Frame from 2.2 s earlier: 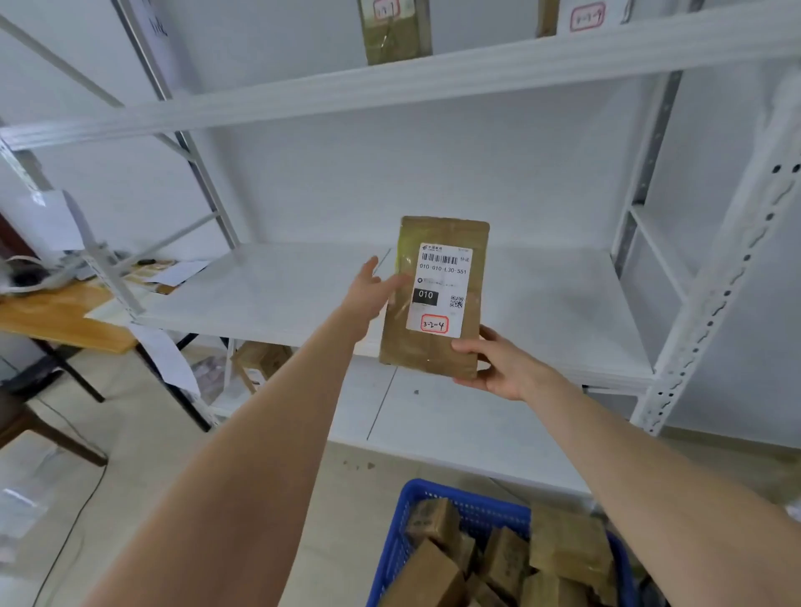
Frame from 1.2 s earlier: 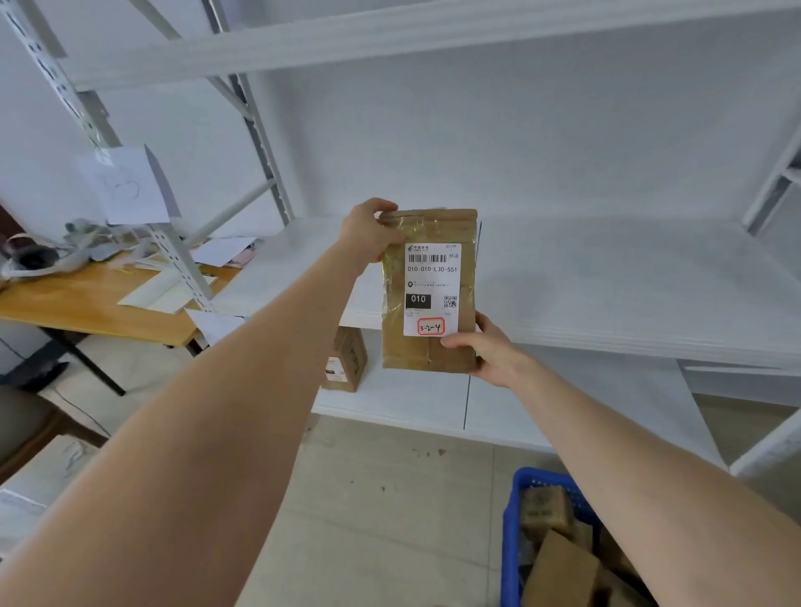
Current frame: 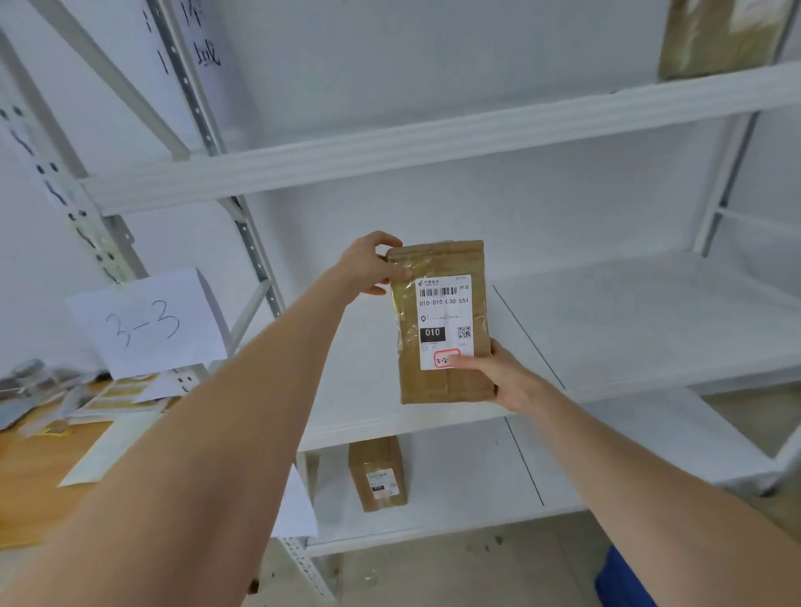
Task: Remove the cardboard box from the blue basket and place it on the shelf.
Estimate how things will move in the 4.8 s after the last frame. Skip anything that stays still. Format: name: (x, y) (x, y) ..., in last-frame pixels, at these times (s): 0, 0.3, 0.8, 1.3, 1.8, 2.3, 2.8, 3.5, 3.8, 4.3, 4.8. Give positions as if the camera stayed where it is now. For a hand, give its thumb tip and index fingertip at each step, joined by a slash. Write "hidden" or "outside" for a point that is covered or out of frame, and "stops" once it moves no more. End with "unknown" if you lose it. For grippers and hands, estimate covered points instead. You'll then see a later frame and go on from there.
tall cardboard box with shiny tape: (441, 323) (465, 280) (545, 65) outside outside (554, 7) (553, 6) (547, 11) (541, 13) (532, 21) (536, 14)
left hand: (410, 274)/(403, 247) (437, 213)/(427, 179) outside outside outside outside outside outside outside outside outside
right hand: (442, 366)/(458, 341) (468, 334)/(484, 301) (576, 120)/(594, 90) outside (602, 22)/(613, 0) (592, 67)/outside (596, 73)/outside (607, 70)/(597, 8) (601, 70)/(587, 10) (590, 64)/(574, 16) (583, 60)/(580, 4)

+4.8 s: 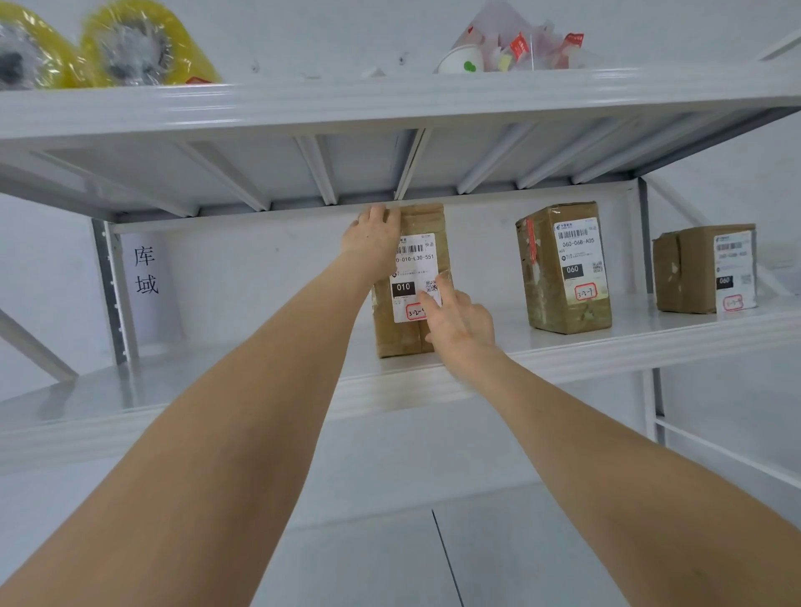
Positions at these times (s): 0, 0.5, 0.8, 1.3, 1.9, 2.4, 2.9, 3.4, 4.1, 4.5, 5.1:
tall cardboard box with shiny tape: (411, 280) (412, 308) stops
left hand: (388, 258)/(391, 204) (404, 316)/(401, 256) (444, 422)/(445, 348) outside outside outside outside outside outside outside outside
right hand: (438, 329)/(427, 287) (449, 371)/(444, 325) (487, 441)/(486, 394) outside outside outside outside outside outside outside outside

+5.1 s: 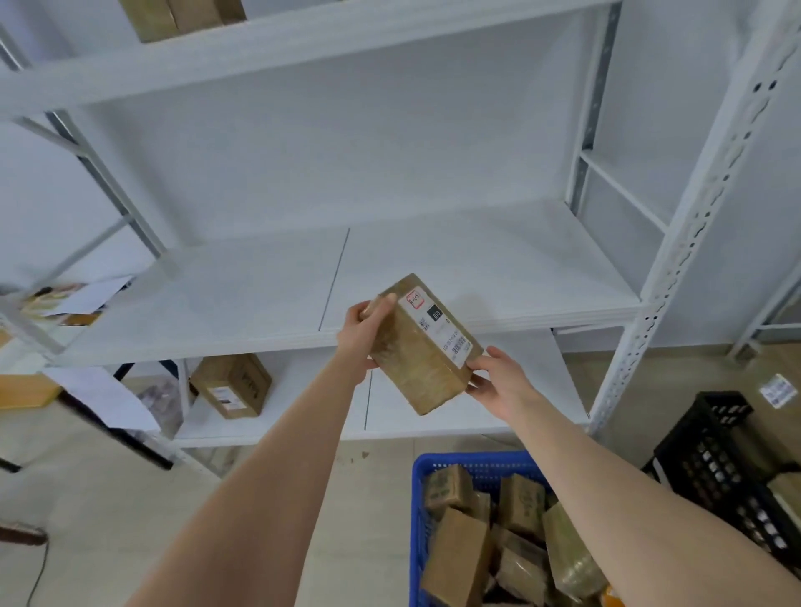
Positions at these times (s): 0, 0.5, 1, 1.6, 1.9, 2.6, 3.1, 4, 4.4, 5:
flat cardboard box with label: (423, 344) (398, 307) (399, 337) (392, 308) (388, 292) (413, 107) outside outside outside outside
left hand: (395, 295)/(377, 305) (357, 285)/(346, 298) (368, 319)/(375, 339) (355, 312)/(366, 312) (349, 297)/(358, 286) (374, 116)/(362, 103) outside outside outside outside
right hand: (465, 370)/(481, 347) (419, 312)/(418, 335) (434, 299)/(428, 316) (404, 344)/(412, 340) (401, 329)/(411, 325) (441, 169)/(457, 158) outside outside outside outside

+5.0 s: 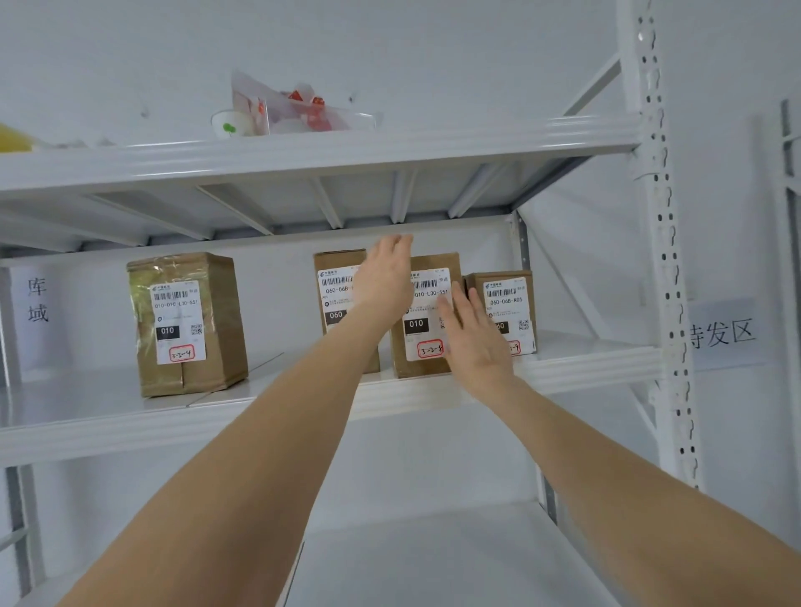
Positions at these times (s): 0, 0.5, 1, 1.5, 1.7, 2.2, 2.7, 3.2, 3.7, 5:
flat cardboard box with label: (427, 314) (426, 315) (425, 315) (424, 313) (424, 313) (423, 333) stops
left hand: (399, 278)/(404, 229) (408, 286)/(419, 246) (409, 287)/(419, 251) (409, 285)/(418, 253) (406, 281)/(419, 246) (395, 379)/(402, 347) outside outside outside outside
right hand: (454, 339)/(446, 285) (446, 350)/(432, 300) (447, 345)/(428, 304) (447, 346)/(430, 308) (443, 346)/(430, 310) (444, 390)/(433, 353) outside outside outside outside

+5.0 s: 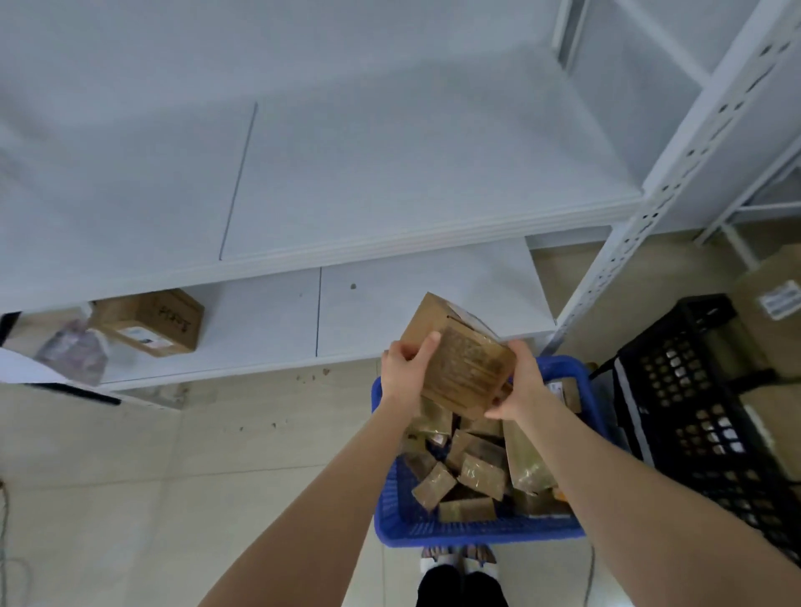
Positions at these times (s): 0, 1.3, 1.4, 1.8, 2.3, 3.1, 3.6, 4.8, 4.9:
smooth brown cardboard box with printed end: (457, 355) (412, 272) (397, 263) (279, 213) outside hidden hidden (42, 380) (108, 393)
left hand: (439, 334)/(423, 349) (386, 286)/(359, 265) (369, 275)/(349, 254) (269, 242)/(255, 211) outside unknown
right hand: (500, 341)/(477, 362) (436, 306)/(433, 296) (425, 295)/(428, 283) (343, 285)/(356, 252) (190, 215)/(240, 128) unknown

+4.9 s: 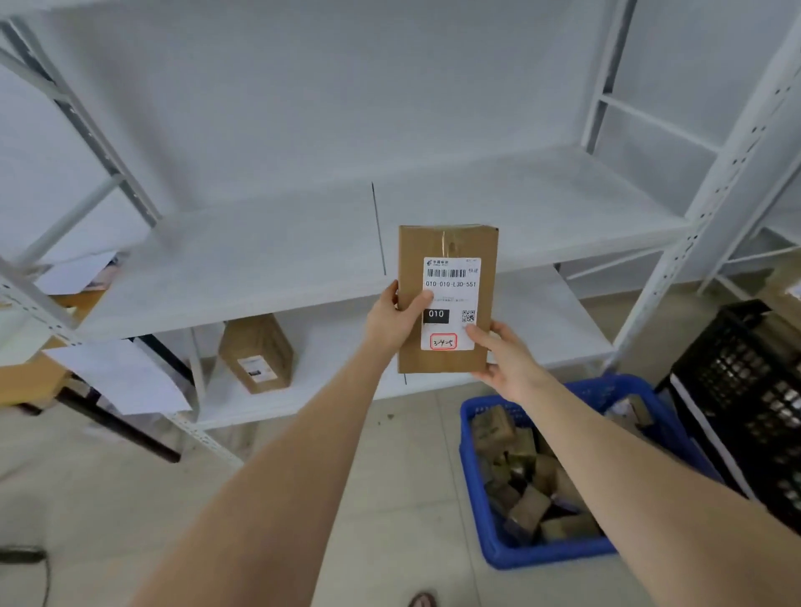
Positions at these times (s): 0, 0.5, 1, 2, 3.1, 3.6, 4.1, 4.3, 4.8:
smooth brown cardboard box with printed end: (446, 299) (448, 351) (457, 336) (452, 340) (445, 323) stops
cardboard box wrapped in yellowish tape: (622, 422) (622, 422) (622, 422) (622, 422) (622, 422) (622, 422) (622, 422) (622, 422) (635, 434)
left hand: (431, 292)/(415, 285) (433, 342)/(420, 337) (448, 339)/(437, 326) (446, 355)/(419, 339) (438, 335)/(438, 311) (451, 341)/(455, 316) (545, 389)/(547, 371) (580, 407)/(579, 389) (625, 440)/(615, 430)
right hand: (463, 327)/(472, 320) (458, 366)/(466, 360) (469, 349)/(470, 342) (463, 357)/(486, 342) (458, 328)/(448, 307) (477, 341)/(476, 310) (563, 395)/(570, 369) (593, 411)/(598, 383) (630, 445)/(658, 434)

